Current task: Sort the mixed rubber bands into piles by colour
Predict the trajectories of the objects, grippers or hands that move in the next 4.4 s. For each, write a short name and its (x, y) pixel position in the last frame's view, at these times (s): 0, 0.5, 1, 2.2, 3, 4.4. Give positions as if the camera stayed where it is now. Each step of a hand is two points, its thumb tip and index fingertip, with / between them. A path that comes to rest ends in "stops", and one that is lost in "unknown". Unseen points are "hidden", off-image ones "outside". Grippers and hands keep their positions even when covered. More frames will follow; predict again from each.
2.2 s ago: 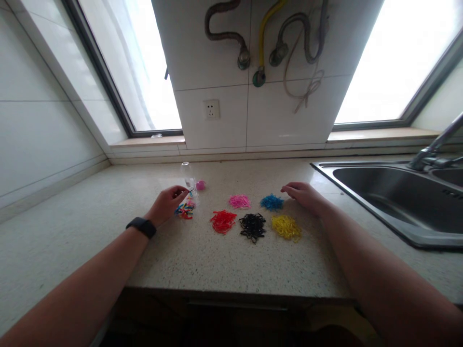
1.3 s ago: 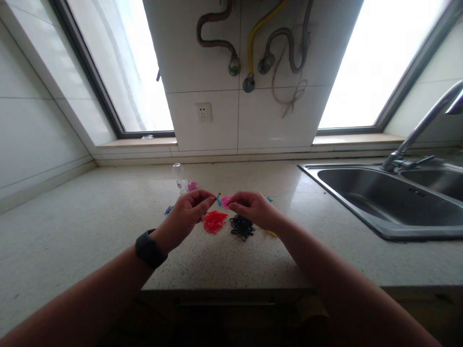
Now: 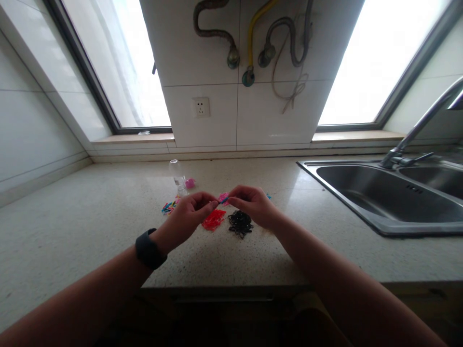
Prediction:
black rubber band: (220, 202) (216, 196) (222, 199) (230, 228) hidden hidden
blue rubber band: (225, 200) (230, 197) (246, 181) (245, 181) (249, 180) (256, 180)
left hand: (219, 204)/(219, 206) (214, 199)/(214, 202) (220, 203)/(219, 207) (225, 229)/(226, 228) (237, 257)/(238, 257) (238, 264)/(240, 265)
right hand: (227, 200)/(227, 202) (233, 195)/(234, 197) (247, 181)/(247, 186) (245, 182)/(246, 187) (250, 182)/(251, 187) (256, 181)/(257, 183)

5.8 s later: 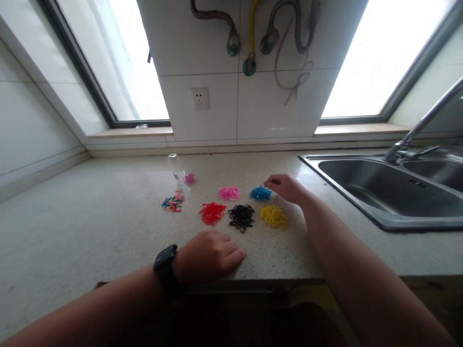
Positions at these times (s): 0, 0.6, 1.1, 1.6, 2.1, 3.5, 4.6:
left hand: (235, 256)/(238, 257) (223, 240)/(225, 239) (170, 188)/(173, 186) (174, 191)/(179, 188) (174, 192)/(175, 193) (220, 200)/(220, 206) (213, 195)/(212, 193)

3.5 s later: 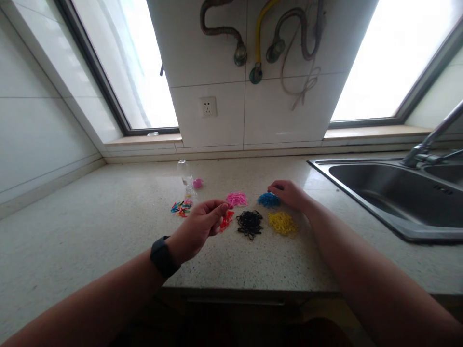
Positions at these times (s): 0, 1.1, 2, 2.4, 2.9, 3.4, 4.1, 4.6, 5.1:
left hand: (229, 206)/(229, 212) (222, 201)/(221, 199) (225, 208)/(228, 193) (226, 205)/(231, 197) (204, 188)/(212, 183) (160, 179)/(175, 186) (162, 180)/(176, 190) (164, 181)/(177, 191) (167, 181)/(177, 191)
right hand: (269, 189)/(268, 193) (267, 189)/(267, 193) (266, 189)/(266, 194) (266, 189)/(266, 194) (267, 189)/(267, 193) (268, 188)/(267, 192) (221, 196)/(206, 192) (200, 200)/(189, 197) unknown

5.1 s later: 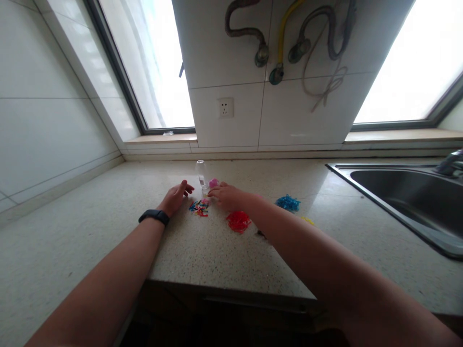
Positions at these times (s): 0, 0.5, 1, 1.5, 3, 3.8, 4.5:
yellow rubber band: hidden (268, 176) (311, 175) (311, 181) (310, 220) hidden hidden
left hand: (186, 181)/(194, 191) (186, 182)/(194, 191) (187, 182)/(194, 192) (188, 182)/(193, 192) (189, 184)/(192, 193) (272, 270)/(268, 268) (279, 297)/(276, 290)

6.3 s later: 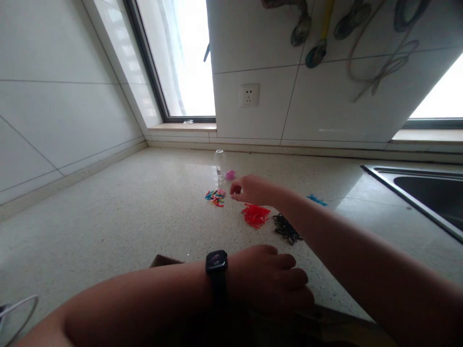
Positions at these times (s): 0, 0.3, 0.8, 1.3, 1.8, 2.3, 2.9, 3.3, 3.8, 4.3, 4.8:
red rubber band: hidden (218, 200) (224, 203) (290, 195) (314, 186) (318, 189) (275, 212) hidden hidden hidden hidden
left hand: (302, 303)/(298, 292) (302, 305)/(297, 294) (303, 305)/(298, 294) (303, 305)/(298, 293) (300, 305)/(298, 296) (301, 305)/(299, 298) (301, 305)/(297, 294) (302, 305)/(298, 294) (303, 306)/(299, 294) (287, 269)/(283, 265) (220, 188)/(222, 187)
right hand: (234, 198)/(233, 197) (221, 204)/(224, 203) (233, 205)/(232, 205) (294, 198)/(296, 203) (318, 190)/(317, 196) (324, 193)/(322, 193) (280, 214)/(281, 215) (271, 218)/(271, 219) (297, 198)/(294, 199) (328, 181)/(325, 184) (325, 183)/(323, 185)

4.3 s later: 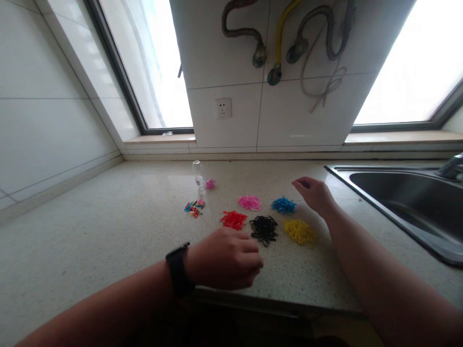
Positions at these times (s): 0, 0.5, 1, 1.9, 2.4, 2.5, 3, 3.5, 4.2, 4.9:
pink rubber band: hidden hidden hidden (242, 211) (256, 222) (255, 221) (246, 207) (245, 193) hidden hidden
left hand: (257, 271)/(254, 268) (198, 198)/(200, 197) (198, 200)/(196, 203) (245, 211)/(242, 217) (257, 221)/(253, 227) (256, 220)/(253, 226) (246, 209)/(245, 210) (245, 192)/(245, 193) (222, 197)/(224, 196) (189, 192)/(192, 192)

